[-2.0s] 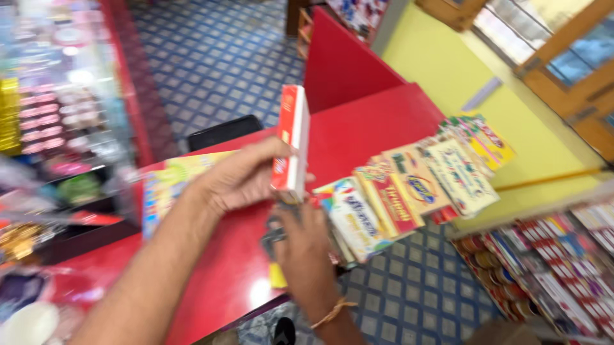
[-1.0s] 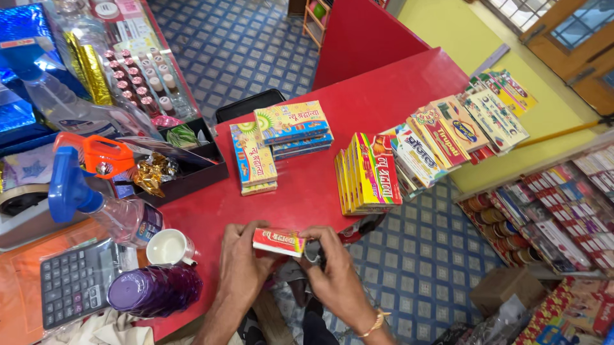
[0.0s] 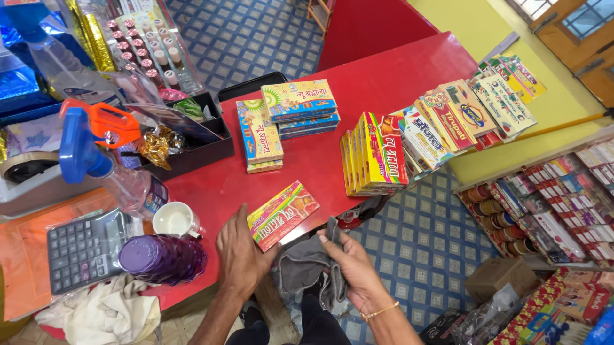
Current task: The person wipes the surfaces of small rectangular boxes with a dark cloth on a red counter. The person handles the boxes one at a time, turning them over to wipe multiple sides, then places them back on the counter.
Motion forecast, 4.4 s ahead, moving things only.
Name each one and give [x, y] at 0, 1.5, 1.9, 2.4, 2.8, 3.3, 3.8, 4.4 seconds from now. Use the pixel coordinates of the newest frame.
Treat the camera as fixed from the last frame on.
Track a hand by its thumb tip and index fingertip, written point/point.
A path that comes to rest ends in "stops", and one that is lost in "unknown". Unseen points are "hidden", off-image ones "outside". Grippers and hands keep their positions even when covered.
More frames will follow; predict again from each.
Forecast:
red and yellow box with white back: [282, 215] [282, 199] [282, 204] [281, 206] [275, 195] [271, 200] [271, 197] [272, 195]
dark grey cloth: [309, 267] [274, 199] [288, 192] [303, 179] [313, 169] [276, 179] [298, 182] [296, 168]
left hand: [278, 245]/[241, 200] [279, 231]/[244, 194] [285, 235]/[238, 190] [288, 234]/[247, 193] [269, 215]/[233, 184] [268, 224]/[261, 210] [277, 205]/[266, 189] [277, 200]/[270, 180]
right hand: [324, 241]/[318, 236] [282, 217]/[274, 186] [284, 215]/[281, 183] [298, 197]/[297, 176] [316, 183]/[320, 153] [286, 205]/[271, 177] [302, 198]/[301, 167] [304, 201]/[294, 157]

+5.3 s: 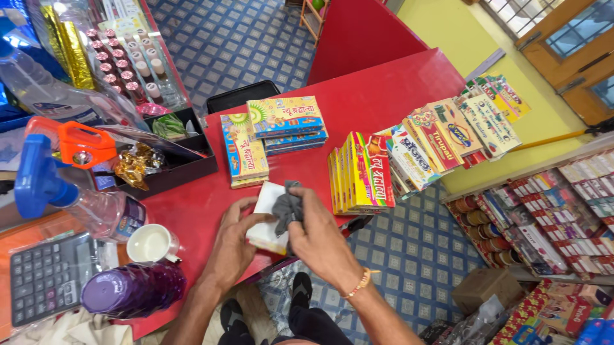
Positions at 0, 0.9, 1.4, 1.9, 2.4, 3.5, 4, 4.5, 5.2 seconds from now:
red and yellow box with white back: [270, 218] [262, 230] [277, 217] [266, 223] [263, 230] [271, 224] [279, 202] [257, 216] [256, 224]
dark grey cloth: [287, 208] [277, 194] [245, 227] [274, 226] [286, 207] [296, 187] [249, 235] [271, 185] [273, 196]
left hand: [251, 245]/[268, 216] [269, 269]/[225, 215] [260, 258]/[226, 215] [256, 242]/[217, 213] [256, 251]/[242, 233] [264, 245]/[245, 229] [256, 249]/[243, 227] [258, 252]/[222, 212] [258, 258]/[217, 210]
right hand: [296, 219]/[293, 191] [275, 220]/[272, 194] [261, 247]/[258, 217] [280, 241]/[279, 217] [294, 221]/[290, 195] [306, 211]/[292, 177] [270, 248]/[253, 217] [276, 210]/[267, 184] [274, 206]/[272, 182]

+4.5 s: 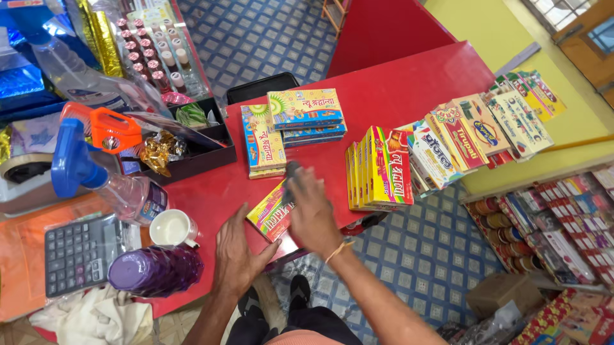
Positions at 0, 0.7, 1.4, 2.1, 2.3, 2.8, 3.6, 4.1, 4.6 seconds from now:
red and yellow box with white back: [275, 210] [275, 218] [280, 220] [278, 230] [256, 210] [265, 216] [268, 211] [284, 204] [253, 208]
dark grey cloth: [291, 180] [299, 190] [297, 187] [283, 193] [294, 197] [278, 187] [267, 205] [268, 213] [290, 208]
left hand: [275, 244]/[242, 205] [275, 251]/[238, 203] [277, 226]/[262, 211] [288, 234]/[280, 218] [269, 221]/[260, 209] [270, 211]/[266, 198] [259, 189]/[273, 186] [253, 177]/[280, 176] [223, 184]/[253, 180]
right hand: [295, 205]/[287, 179] [293, 201]/[291, 177] [302, 193]/[302, 175] [300, 189]/[294, 172] [308, 194]/[302, 173] [294, 180]/[290, 160] [283, 216]/[276, 181] [291, 231]/[276, 192] [300, 211]/[289, 179]

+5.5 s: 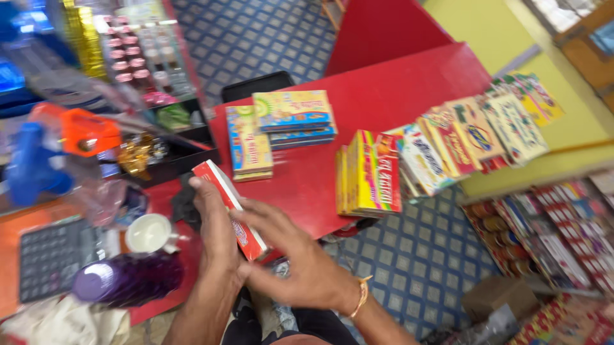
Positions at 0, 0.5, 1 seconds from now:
red and yellow box with white back: [230, 209] [377, 176] [372, 175]
left hand: [191, 183]/[222, 179] [373, 166]/[356, 142] [374, 157]/[354, 165]
right hand: [253, 264]/[244, 212] [391, 199]/[404, 166] [408, 172]/[379, 165]

